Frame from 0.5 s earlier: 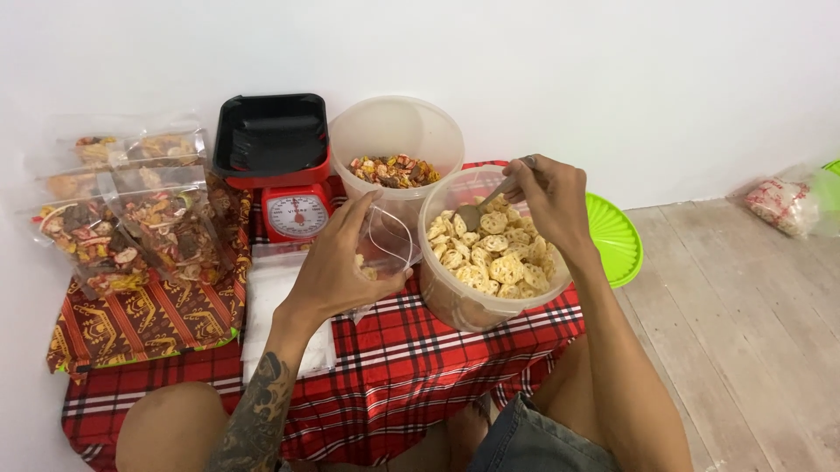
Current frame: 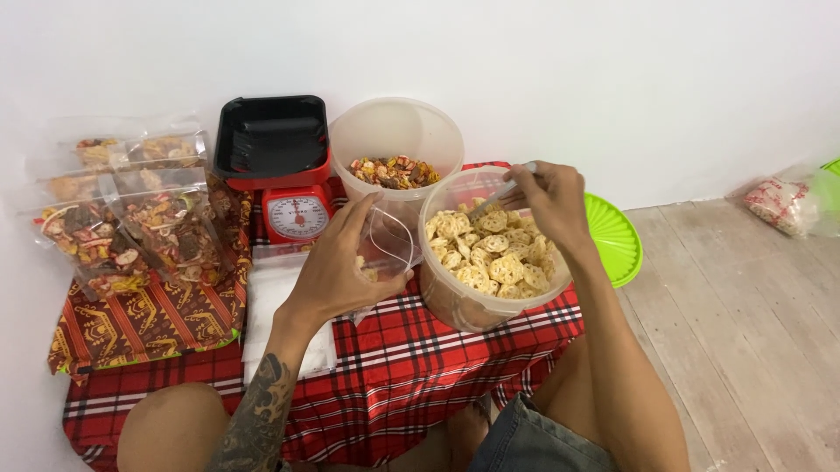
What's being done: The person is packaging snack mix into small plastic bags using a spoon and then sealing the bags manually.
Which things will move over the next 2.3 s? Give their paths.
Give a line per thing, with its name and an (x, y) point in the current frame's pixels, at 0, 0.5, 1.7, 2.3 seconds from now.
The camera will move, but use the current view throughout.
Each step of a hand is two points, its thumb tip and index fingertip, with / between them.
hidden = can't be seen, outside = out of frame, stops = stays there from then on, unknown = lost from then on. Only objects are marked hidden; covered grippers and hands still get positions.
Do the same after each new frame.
metal spoon: (499, 193) (527, 181) (405, 231) (484, 173)
right hand: (519, 169)/(508, 179) (566, 154)/(551, 162) (401, 231)/(398, 232) (531, 147)/(513, 151)

